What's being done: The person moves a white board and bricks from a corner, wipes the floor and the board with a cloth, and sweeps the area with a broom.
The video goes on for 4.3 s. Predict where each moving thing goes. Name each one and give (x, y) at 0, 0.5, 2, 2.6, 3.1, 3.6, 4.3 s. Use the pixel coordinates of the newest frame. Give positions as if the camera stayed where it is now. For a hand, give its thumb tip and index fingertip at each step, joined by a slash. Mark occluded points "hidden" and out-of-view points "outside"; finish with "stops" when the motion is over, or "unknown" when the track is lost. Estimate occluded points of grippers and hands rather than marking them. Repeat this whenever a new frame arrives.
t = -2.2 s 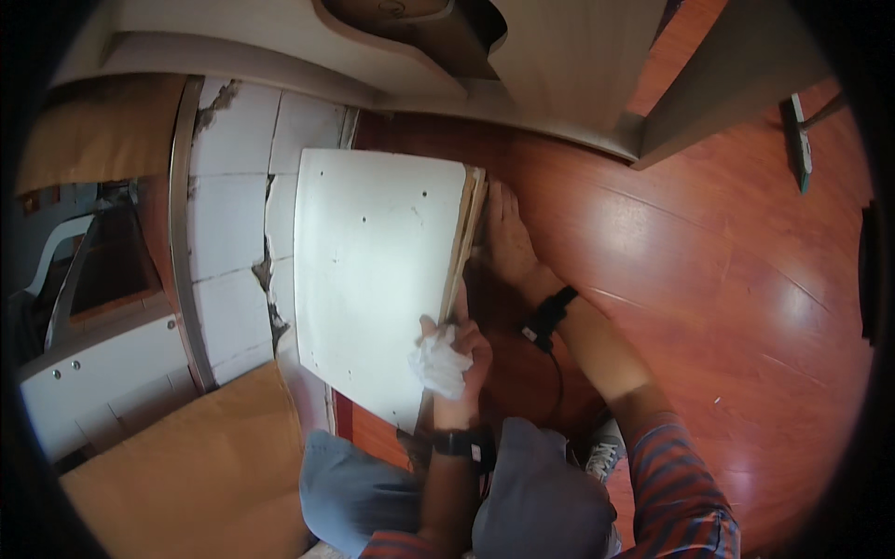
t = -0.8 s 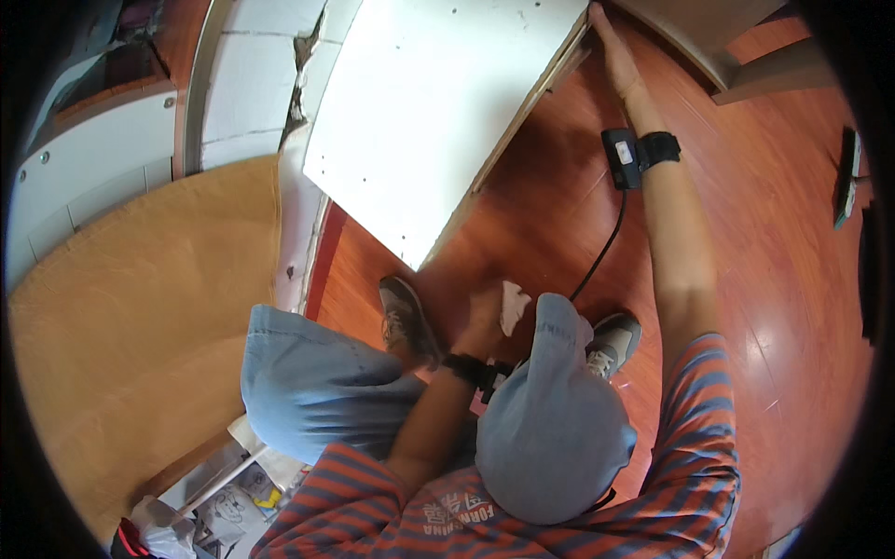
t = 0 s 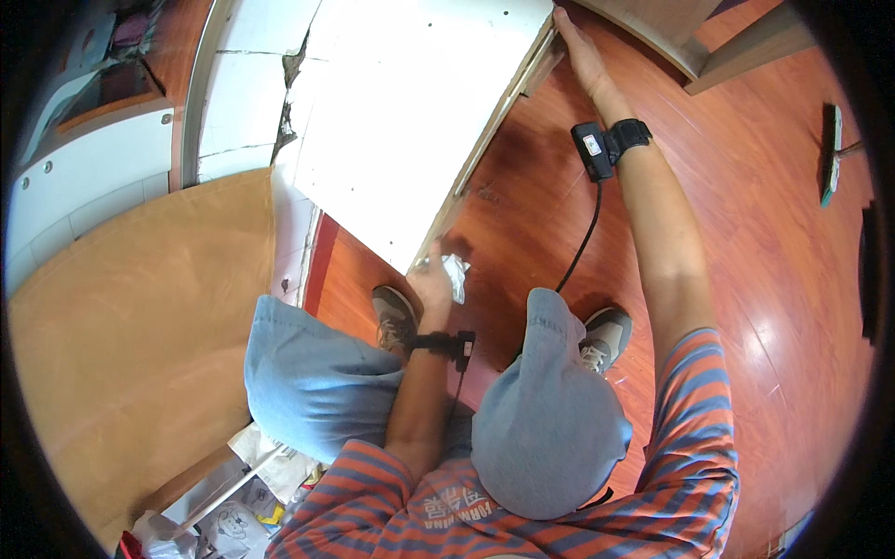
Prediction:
white board: (414, 101) (380, 105) stops
crumpled white cloth: (454, 277) (509, 328) (263, 522) outside outside outside outside
left hand: (434, 240)/(435, 250) (492, 273)/(492, 269) (254, 502)/(266, 458) outside outside outside outside
right hand: (560, 11)/(554, 12) (542, 2)/outside unknown

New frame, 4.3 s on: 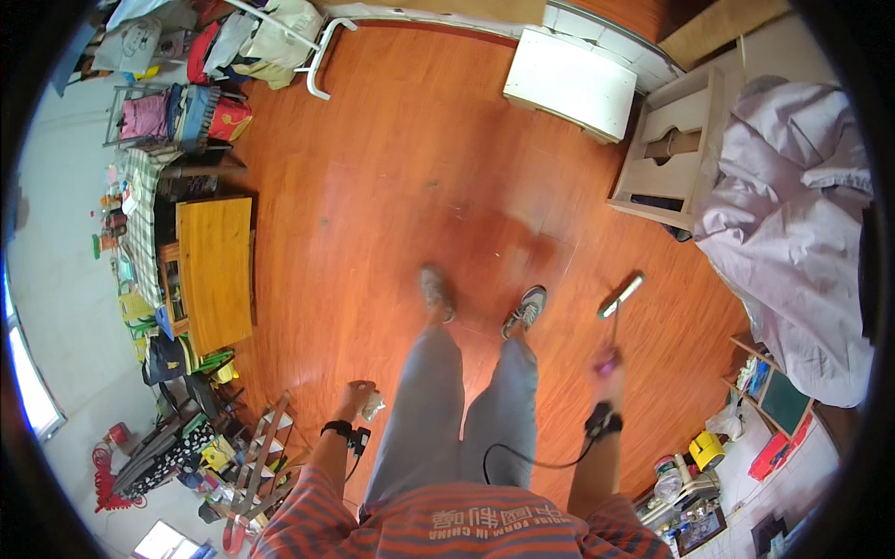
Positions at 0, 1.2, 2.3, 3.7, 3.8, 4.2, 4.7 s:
crumpled white cloth: (372, 407) (365, 416) (416, 445) (338, 437) (329, 433) (320, 426) (326, 455)
broom with green bristles: (621, 295) (522, 144) (286, 217) (412, 165) (438, 200) (361, 214) (347, 245)
left hand: (372, 389)/(375, 391) (356, 399)/(364, 401) (399, 430)/(409, 430) (326, 419)/(334, 420) (318, 415)/(325, 416) (310, 409)/(318, 409) (317, 440)/(324, 440)
right hand: (630, 333)/(624, 327) (541, 276)/(537, 257) (317, 257)/(314, 249) (415, 272)/(414, 259) (439, 312)/(439, 301) (373, 349)/(377, 334) (377, 336)/(372, 323)

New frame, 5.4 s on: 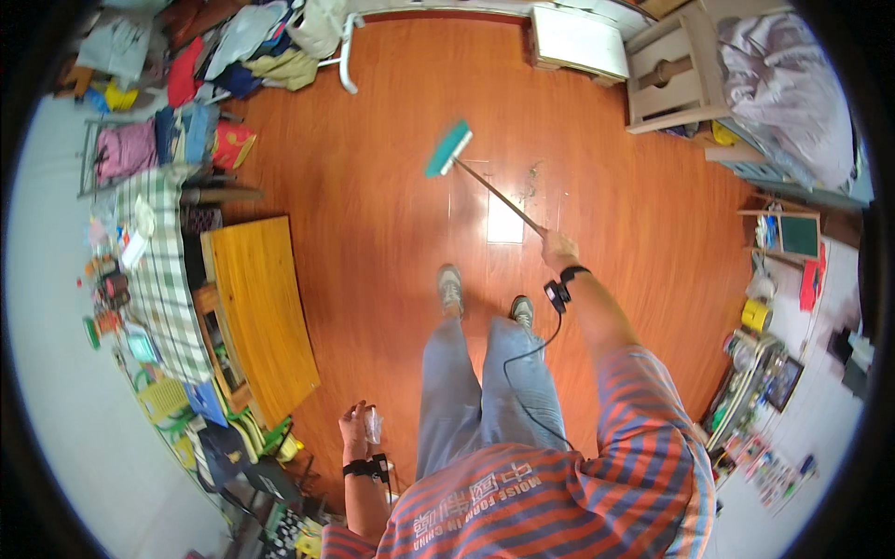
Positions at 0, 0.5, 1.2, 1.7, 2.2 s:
crumpled white cloth: (373, 425) (361, 374) (362, 383) (361, 336) (352, 267)
broom with green bristles: (450, 150) (525, 185) (569, 195) (618, 199) (617, 245)
left hand: (361, 401)/(367, 401) (360, 349)/(363, 352) (364, 358)/(363, 362) (373, 314)/(370, 312) (372, 248)/(366, 254)
right hand: (548, 243)/(538, 229) (584, 323)/(585, 314) (587, 317)/(586, 307) (594, 314)/(594, 309) (554, 339)/(548, 339)

